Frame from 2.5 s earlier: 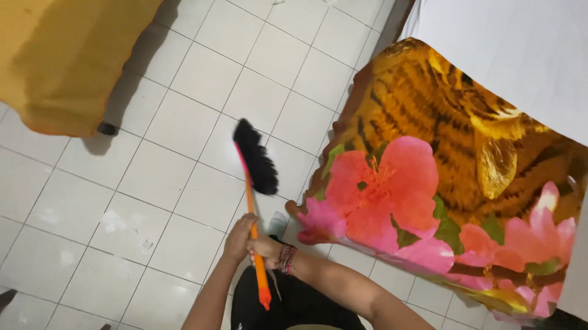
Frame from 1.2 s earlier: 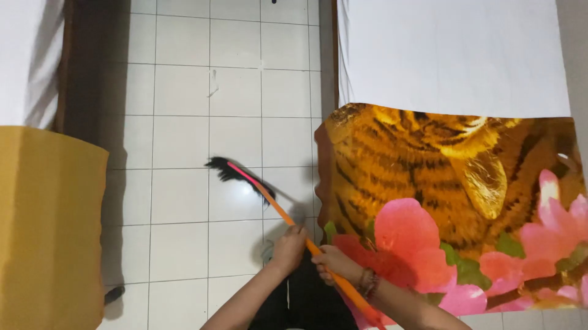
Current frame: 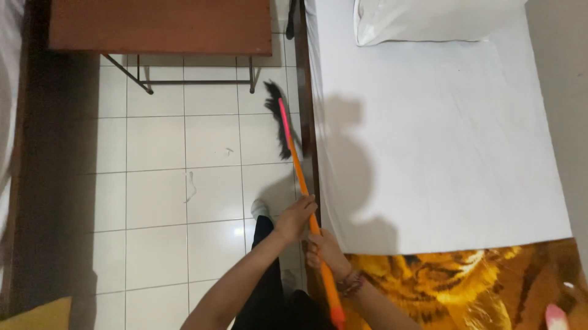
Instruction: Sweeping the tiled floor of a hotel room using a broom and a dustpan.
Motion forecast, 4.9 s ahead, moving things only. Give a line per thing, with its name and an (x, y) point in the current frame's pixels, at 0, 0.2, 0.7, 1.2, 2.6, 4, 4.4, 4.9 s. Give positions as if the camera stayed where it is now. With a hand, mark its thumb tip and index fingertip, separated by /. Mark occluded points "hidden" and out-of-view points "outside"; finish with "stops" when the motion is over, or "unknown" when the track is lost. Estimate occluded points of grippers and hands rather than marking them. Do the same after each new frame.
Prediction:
broom with orange handle and black bristles: (299, 171) (292, 127) (293, 90) (255, 158) (162, 222) (76, 73) (64, 154) (64, 153)
left hand: (305, 220)/(313, 207) (290, 163)/(297, 152) (289, 125)/(297, 112) (299, 202)/(295, 183) (206, 215)/(203, 209) (120, 106)/(114, 90) (111, 167)/(104, 158) (82, 98)/(80, 99)
right hand: (311, 235)/(312, 237) (287, 181)/(286, 184) (289, 122)/(293, 127) (306, 213)/(309, 219) (218, 206)/(223, 210) (107, 106)/(115, 108) (97, 174)/(106, 170) (136, 95)/(142, 100)

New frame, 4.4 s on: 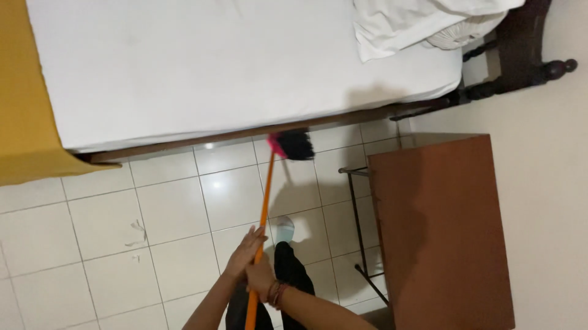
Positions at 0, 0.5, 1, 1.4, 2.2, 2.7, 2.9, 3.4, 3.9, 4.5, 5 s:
broom with orange handle and black bristles: (266, 197) (268, 206) (293, 188) (131, 233) (55, 315) outside outside outside outside outside outside
left hand: (259, 248)/(268, 238) (327, 268)/(325, 265) (294, 218)/(303, 209) (158, 269)/(161, 253) (100, 310)/(99, 306) outside outside outside outside outside outside
right hand: (249, 260)/(255, 254) (338, 282)/(334, 274) (297, 225)/(297, 230) (163, 280)/(162, 277) (83, 313)/(78, 321) outside outside outside outside outside outside

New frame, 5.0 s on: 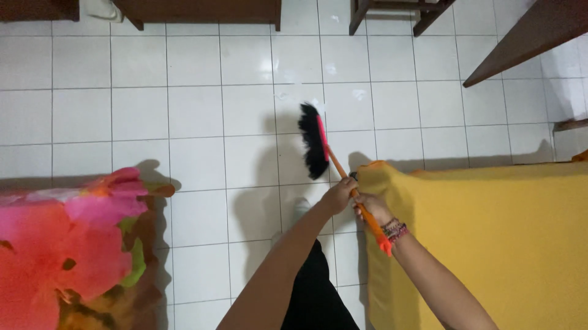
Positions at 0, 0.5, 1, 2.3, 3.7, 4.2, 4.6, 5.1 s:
broom with orange handle and black bristles: (338, 167) (262, 100) (294, 49) outside (422, 57) (414, 67) (486, 44) (500, 56)
left hand: (351, 193)/(356, 188) (278, 139)/(287, 126) (309, 74)/(310, 73) (345, 12)/(353, 13) (393, 36)/(403, 45) (400, 61)/(393, 61) (474, 30)/(476, 37) (480, 42)/(484, 50)
right hand: (355, 197)/(352, 200) (295, 134)/(291, 137) (319, 68)/(315, 71) (354, 18)/(350, 17) (360, 58)/(355, 71) (413, 44)/(413, 38) (481, 26)/(482, 21) (497, 24)/(496, 22)

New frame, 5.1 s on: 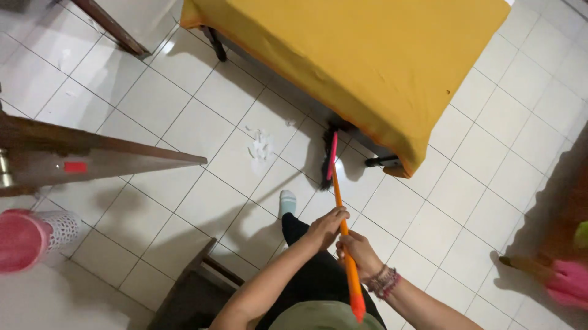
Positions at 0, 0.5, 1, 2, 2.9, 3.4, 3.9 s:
broom with orange handle and black bristles: (338, 200) (244, 146) (270, 149) (244, 60) outside outside outside
left hand: (338, 224)/(344, 214) (250, 176)/(254, 160) (235, 168)/(240, 145) (261, 94)/(260, 72) outside outside outside
right hand: (340, 234)/(336, 236) (249, 173)/(247, 178) (265, 175)/(264, 177) (252, 89)/(258, 91) outside outside outside

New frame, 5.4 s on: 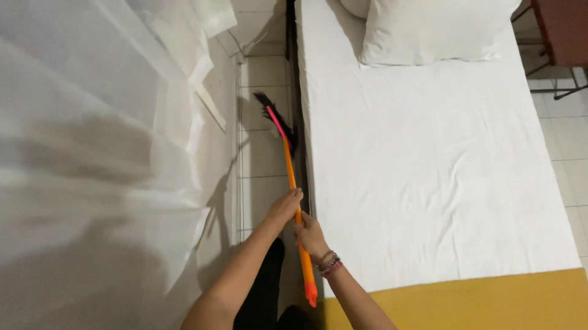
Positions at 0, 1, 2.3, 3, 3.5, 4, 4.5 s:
broom with orange handle and black bristles: (291, 177) (279, 202) (304, 222) (307, 230) (321, 268) (331, 292) (323, 303)
left hand: (296, 199)/(299, 194) (285, 241)/(288, 224) (309, 244)/(312, 233) (318, 257)/(318, 245) (338, 291)/(333, 280) (359, 318)/(353, 303) (334, 318)/(336, 308)
right hand: (295, 224)/(293, 215) (288, 250)/(292, 238) (312, 258)/(315, 249) (322, 266)/(324, 259) (344, 291)/(346, 283) (364, 329)/(362, 316) outside/(340, 329)

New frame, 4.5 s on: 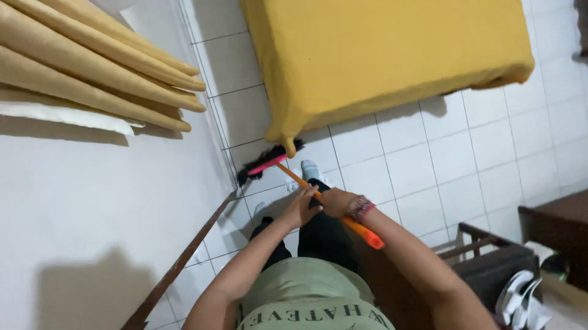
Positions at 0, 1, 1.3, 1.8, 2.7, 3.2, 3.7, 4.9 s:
broom with orange handle and black bristles: (297, 179) (333, 255) (343, 265) (333, 251) (341, 290) outside outside outside
gray dustpan with white handle: (255, 310) (255, 310) (255, 310) (255, 310) (255, 310) (255, 310) (255, 310) (258, 262)
left hand: (319, 209)/(317, 188) (338, 295)/(343, 283) (346, 302)/(354, 290) (327, 283)/(336, 272) (305, 305)/(326, 302) (282, 320)/(290, 320) outside outside
right hand: (324, 210)/(330, 209) (349, 309)/(347, 300) (362, 325)/(356, 307) (340, 303)/(338, 290) (311, 317)/(321, 307) outside outside outside

